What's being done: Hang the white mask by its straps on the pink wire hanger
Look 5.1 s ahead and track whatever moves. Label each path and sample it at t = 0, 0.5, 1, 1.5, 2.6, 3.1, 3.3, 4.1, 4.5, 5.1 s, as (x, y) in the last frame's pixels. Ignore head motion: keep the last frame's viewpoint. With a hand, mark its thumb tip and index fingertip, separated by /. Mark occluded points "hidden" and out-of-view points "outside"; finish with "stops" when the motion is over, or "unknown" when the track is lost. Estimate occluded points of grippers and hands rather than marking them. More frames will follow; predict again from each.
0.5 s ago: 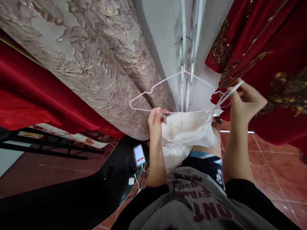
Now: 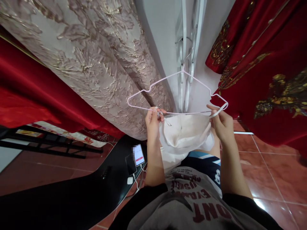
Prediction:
pink wire hanger: (180, 95) (182, 93) (184, 92) (185, 93) (186, 91) (186, 93) (187, 92) (188, 92) (188, 92) (183, 92)
white fabric mask with straps: (186, 132) (191, 133) (183, 135) (172, 132) (180, 132) (190, 129) (190, 130) (182, 132) stops
left hand: (156, 106)/(159, 112) (159, 106)/(161, 112) (162, 110)/(163, 111) (134, 102)/(136, 100) (152, 103)/(154, 104) (152, 101)/(155, 108) (153, 102)/(156, 108) (157, 106)/(159, 110) (157, 109)/(159, 109) (156, 106)/(160, 110)
right hand: (212, 109)/(207, 107) (250, 108)/(244, 104) (206, 112)/(201, 109) (218, 107)/(202, 110) (200, 113)/(200, 109) (237, 97)/(241, 95) (231, 95)/(234, 94) (189, 123)/(193, 110) (193, 116)/(194, 112) (191, 119)/(193, 109)

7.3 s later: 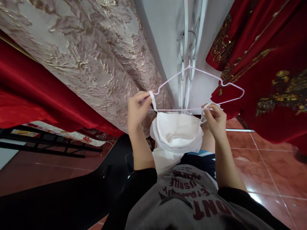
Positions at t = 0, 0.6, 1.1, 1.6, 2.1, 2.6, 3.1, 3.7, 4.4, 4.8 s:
white fabric mask with straps: (177, 132) (181, 133) (193, 131) (183, 133) (180, 132) (174, 132) (185, 131) (188, 129) (178, 134) (177, 130)
left hand: (154, 95)/(155, 95) (159, 106)/(159, 108) (154, 106)/(156, 110) (155, 104)/(156, 110) (160, 111)/(162, 116) (143, 107)/(143, 106) (159, 105)/(161, 111) (158, 105)/(160, 111) (138, 115)/(138, 110) (151, 95)/(149, 88)
right hand: (205, 108)/(203, 111) (198, 113)/(199, 110) (238, 96)/(238, 96) (214, 102)/(211, 95) (189, 120)/(193, 108) (186, 123)/(188, 111) (212, 107)/(215, 99) (240, 89)/(243, 85) (201, 112)/(201, 109) (196, 114)/(197, 112)

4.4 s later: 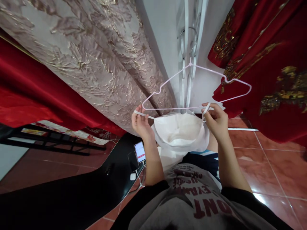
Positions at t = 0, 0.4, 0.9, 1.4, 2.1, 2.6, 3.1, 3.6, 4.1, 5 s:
white fabric mask with straps: (179, 132) (178, 128) (180, 130) (182, 131) (190, 128) (191, 128) (187, 130) (184, 129) (182, 130) (186, 129)
left hand: (139, 113)/(139, 109) (151, 93)/(149, 86) (158, 93)/(161, 96) (160, 105)/(160, 106) (156, 106)/(158, 109) (157, 105)/(157, 109) (157, 105)/(158, 109) (160, 106)/(160, 108) (132, 98)/(142, 96) (159, 105)/(165, 107)
right hand: (203, 110)/(202, 107) (198, 113)/(199, 110) (198, 112)/(201, 110) (199, 113)/(202, 110) (242, 96)/(243, 96) (239, 88)/(241, 93) (220, 88)/(229, 84) (191, 121)/(191, 107) (192, 116)/(194, 108) (209, 103)/(209, 99)

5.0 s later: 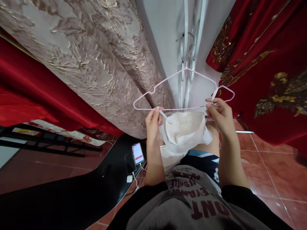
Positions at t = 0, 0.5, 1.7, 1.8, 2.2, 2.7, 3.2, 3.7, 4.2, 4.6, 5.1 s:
pink wire hanger: (186, 90) (192, 90) (187, 89) (188, 89) (191, 89) (192, 90) (191, 91) (190, 89) (187, 90) (188, 91) (191, 90)
white fabric mask with straps: (184, 130) (186, 129) (182, 135) (180, 134) (177, 132) (176, 132) (180, 132) (181, 132) (190, 130) (183, 131) (181, 130)
left hand: (158, 106)/(163, 109) (161, 106)/(166, 110) (161, 111)/(159, 109) (149, 111)/(150, 110) (145, 101)/(144, 96) (145, 104)/(141, 99) (160, 92)/(160, 93) (158, 107)/(160, 109) (150, 109)/(154, 112) (151, 108)/(156, 112) (158, 109)/(162, 111)
right hand: (206, 105)/(207, 101) (221, 92)/(221, 85) (203, 110)/(199, 108) (204, 109)/(199, 109) (207, 108)/(202, 109) (208, 107)/(204, 108) (202, 110)/(203, 111) unknown

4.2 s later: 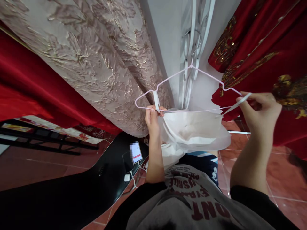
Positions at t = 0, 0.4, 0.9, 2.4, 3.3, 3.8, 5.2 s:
white fabric mask with straps: (192, 130) (185, 131) (183, 130) (185, 131) (185, 135) (174, 133) (190, 130)
left hand: (152, 108)/(156, 111) (153, 107)/(157, 111) (159, 108)/(164, 111) (159, 105)/(163, 110) (165, 108)/(169, 112) (141, 106)/(140, 102) (152, 103)/(153, 110)
right hand: (237, 98)/(238, 98) (216, 98)/(219, 90) (194, 122)/(197, 109) (214, 102)/(212, 99) (201, 113)/(200, 110) (205, 110)/(205, 111) (235, 98)/(235, 101)

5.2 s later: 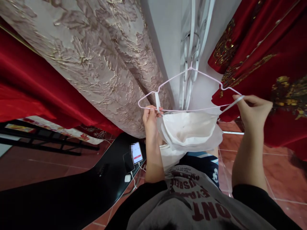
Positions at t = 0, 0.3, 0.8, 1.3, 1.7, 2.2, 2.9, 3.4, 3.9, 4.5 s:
white fabric mask with straps: (190, 130) (189, 131) (187, 131) (183, 132) (181, 132) (178, 132) (182, 131) (175, 132) (185, 131) (189, 129)
left hand: (153, 104)/(154, 110) (153, 105)/(153, 110) (153, 105)/(153, 110) (154, 105)/(153, 110) (162, 110)/(162, 113) (137, 101)/(143, 98) (165, 101)/(162, 99) (147, 106)/(144, 104) (163, 106)/(165, 109) (161, 104)/(163, 108)
right hand: (235, 98)/(235, 102) (242, 96)/(237, 99) (221, 90)/(225, 91) (197, 118)/(196, 107) (186, 122)/(192, 111) (189, 124)/(192, 112) (191, 123)/(195, 111) (189, 123)/(192, 112) (213, 106)/(212, 103) (243, 89)/(247, 83)

